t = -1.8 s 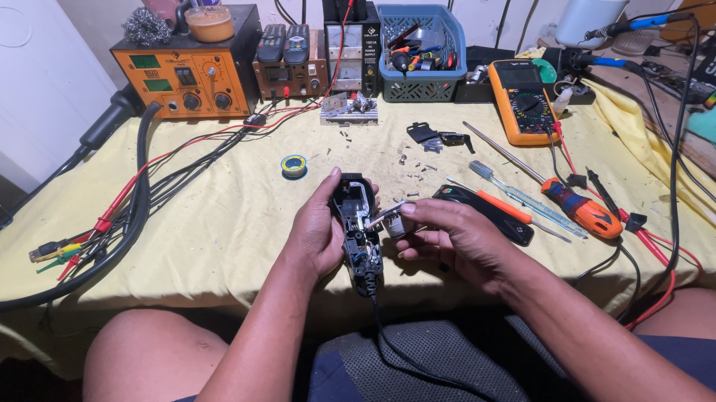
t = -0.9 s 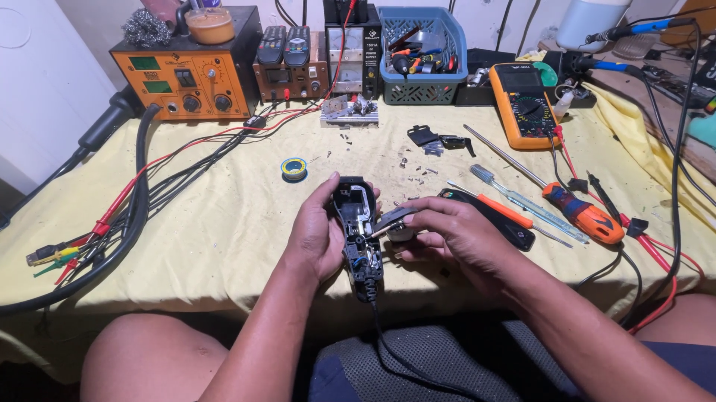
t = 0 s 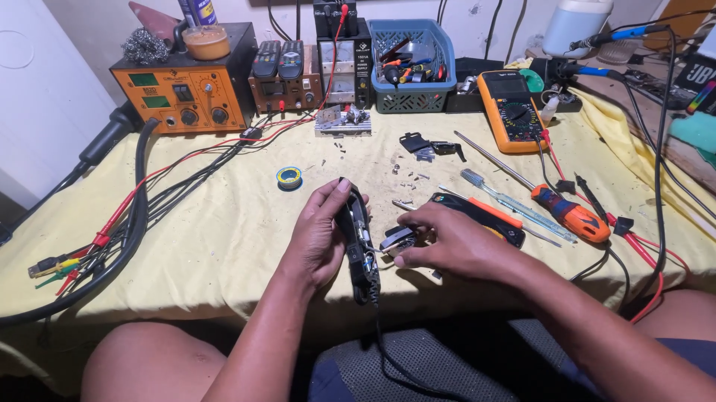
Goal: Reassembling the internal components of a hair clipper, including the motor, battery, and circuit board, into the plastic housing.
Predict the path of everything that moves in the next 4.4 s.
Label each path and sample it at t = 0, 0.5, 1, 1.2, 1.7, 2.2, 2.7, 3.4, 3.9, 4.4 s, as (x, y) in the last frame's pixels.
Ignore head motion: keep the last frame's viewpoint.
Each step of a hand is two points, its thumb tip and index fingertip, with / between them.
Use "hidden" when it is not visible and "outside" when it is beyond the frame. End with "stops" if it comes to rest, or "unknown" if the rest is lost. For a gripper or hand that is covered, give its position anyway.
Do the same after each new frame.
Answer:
translucent blue toothbrush: (517, 207) (492, 188) (370, 198) (373, 204) (387, 191) (383, 206) (398, 181) (372, 177) (393, 158) (497, 165)
right hand: (398, 259)/(400, 223) (497, 191)/(493, 192) (394, 202)/(374, 197) (394, 203)/(373, 206) (404, 180)/(394, 191) (396, 203)/(383, 204) (413, 176)/(401, 180) (384, 177)/(379, 186) (408, 155)/(399, 164) (509, 170)/(493, 161)

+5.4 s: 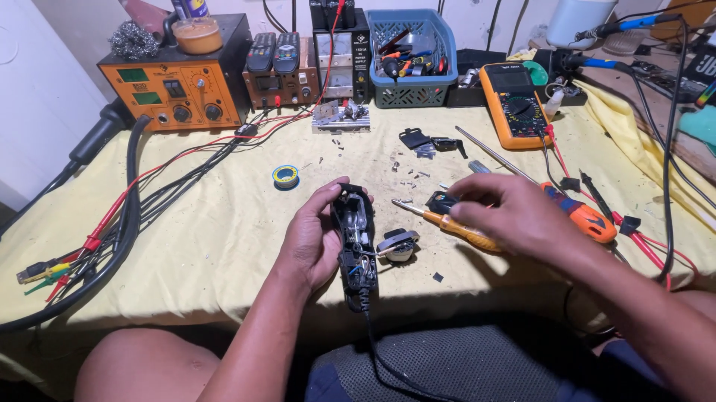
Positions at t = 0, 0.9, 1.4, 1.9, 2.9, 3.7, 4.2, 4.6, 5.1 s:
white motor coil with metal core: (397, 246) (388, 219) (356, 205) (352, 206) (348, 210) stops
left hand: (342, 188)/(348, 179) (338, 186)/(347, 177) (336, 186)/(348, 176) (338, 185)/(351, 175) (354, 210)/(352, 174) (358, 210)/(360, 169) (365, 208)/(360, 175) stops
right hand: (462, 209)/(448, 190) (391, 234)/(379, 191) (360, 216)/(340, 172) (350, 217)/(338, 177) (352, 215)/(361, 184) (363, 218)/(363, 207) stops

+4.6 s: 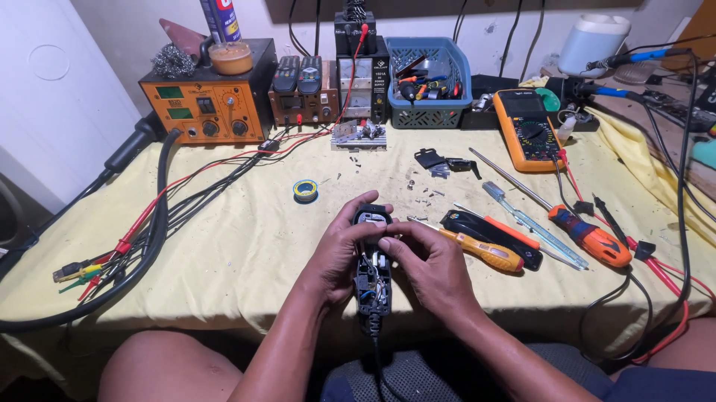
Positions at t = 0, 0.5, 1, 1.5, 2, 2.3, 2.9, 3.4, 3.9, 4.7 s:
white motor coil with metal core: (373, 227) (372, 227) (372, 226) (375, 232) (375, 231) (376, 229) (375, 227) (382, 231) (387, 224) (398, 233)
left hand: (385, 225)/(377, 193) (384, 227)/(377, 195) (386, 226)/(378, 190) (379, 216)/(381, 193) (368, 207)/(381, 191) (385, 225)/(382, 194) (388, 224)/(382, 195) (370, 193)/(384, 200) (366, 202)/(374, 200) (370, 191)/(362, 192)
right hand: (382, 239)/(379, 226) (381, 238)/(380, 222) (380, 237)/(381, 220) (383, 245)/(382, 215) (382, 246)/(383, 215) (384, 245)/(383, 216) (385, 248)/(383, 214) (386, 242)/(387, 214) (391, 238)/(394, 210) (404, 237)/(410, 223)

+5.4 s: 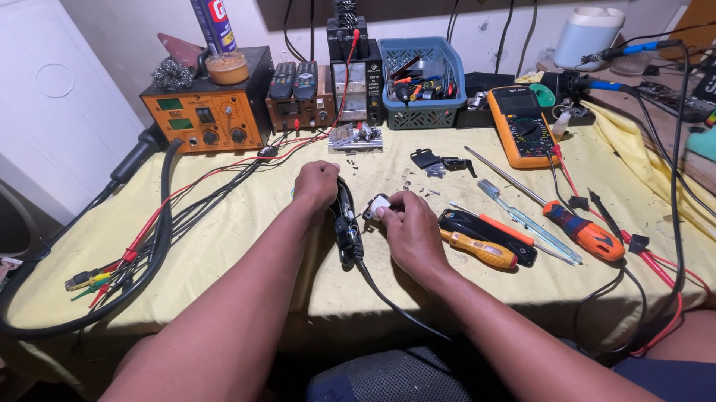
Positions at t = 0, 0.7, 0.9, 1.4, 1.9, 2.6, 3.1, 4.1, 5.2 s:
translucent blue toothbrush: (528, 221) (528, 221) (528, 221) (528, 221) (528, 221) (528, 221) (528, 221) (458, 223) (456, 239)
black clipper armature assembly: (458, 164) (458, 164) (458, 164) (457, 163) (456, 153) (450, 205) (424, 212) (416, 217) (409, 218)
left hand: (334, 169)/(340, 175) (341, 172)/(334, 166) (339, 179)/(330, 171) (327, 183)/(323, 179) (323, 182)/(319, 179) (417, 193)/(410, 187) (410, 190)/(435, 190) (389, 192)/(425, 194) (387, 195)/(422, 194)
right hand: (382, 208)/(390, 202) (376, 210)/(387, 197) (389, 202)/(395, 185) (460, 171)/(456, 155) (461, 153)/(455, 159) (445, 197)/(440, 200) (433, 205)/(429, 226) (468, 225)/(446, 202) (464, 236)/(442, 230)

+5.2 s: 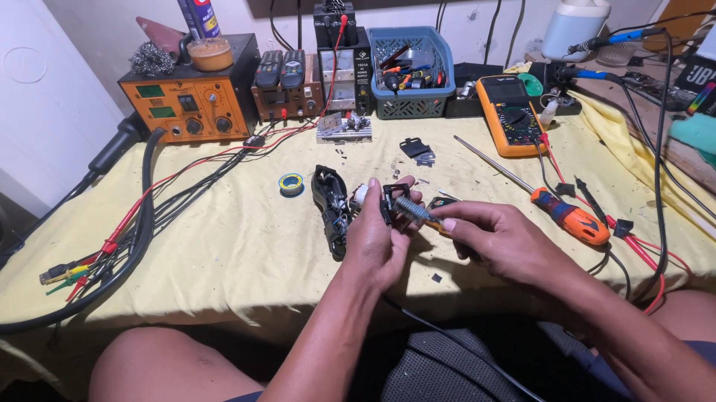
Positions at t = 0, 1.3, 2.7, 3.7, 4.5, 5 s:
translucent blue toothbrush: (442, 224) (447, 224) (484, 216) (476, 213) (498, 155) (482, 151)
black clipper armature assembly: (395, 204) (401, 207) (410, 212) (430, 224) (460, 156) (453, 163)
left hand: (373, 182)/(408, 181) (383, 187)/(416, 187) (449, 214)/(410, 170) (453, 245)/(410, 173) (334, 179)/(301, 152) (308, 194)/(280, 180)
right hand: (449, 221)/(428, 216) (448, 225)/(432, 217) (489, 215)/(472, 209) (471, 212)/(464, 227) (473, 148)/(476, 160) (466, 153)/(470, 157)

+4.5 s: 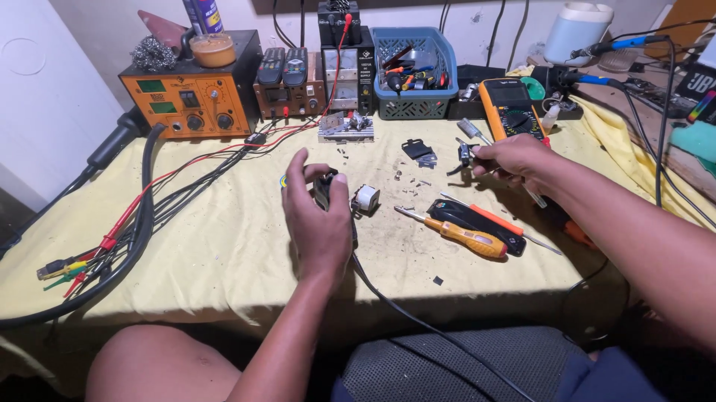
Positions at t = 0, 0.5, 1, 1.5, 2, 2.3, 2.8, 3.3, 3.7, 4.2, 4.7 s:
translucent blue toothbrush: (500, 157) (483, 153) (447, 137) (439, 135) (442, 134) (450, 129) (488, 119) (486, 203) (457, 216) (464, 216) (503, 213)
large toothed metal clipper blade: (427, 160) (427, 160) (427, 160) (427, 160) (428, 157) (435, 151) (446, 124) (437, 202) (437, 212) (435, 214) (424, 213)
left hand: (339, 178)/(306, 150) (312, 192)/(284, 179) (316, 190)/(295, 180) (314, 188)/(296, 180) (314, 189)/(298, 181) (313, 188)/(298, 181) (327, 188)/(313, 171) (431, 209)/(437, 215) (433, 222)/(436, 227) (426, 211)/(426, 223) (418, 215)/(418, 229)
right hand: (477, 151)/(479, 163) (469, 156)/(472, 160) (429, 155)/(437, 154) (419, 159)/(441, 151) (428, 155)/(446, 148) (446, 143)/(454, 146) (462, 127)/(470, 128) (446, 209)/(445, 213) (456, 209)/(442, 205) (467, 213)/(461, 227) (506, 207)/(497, 216)

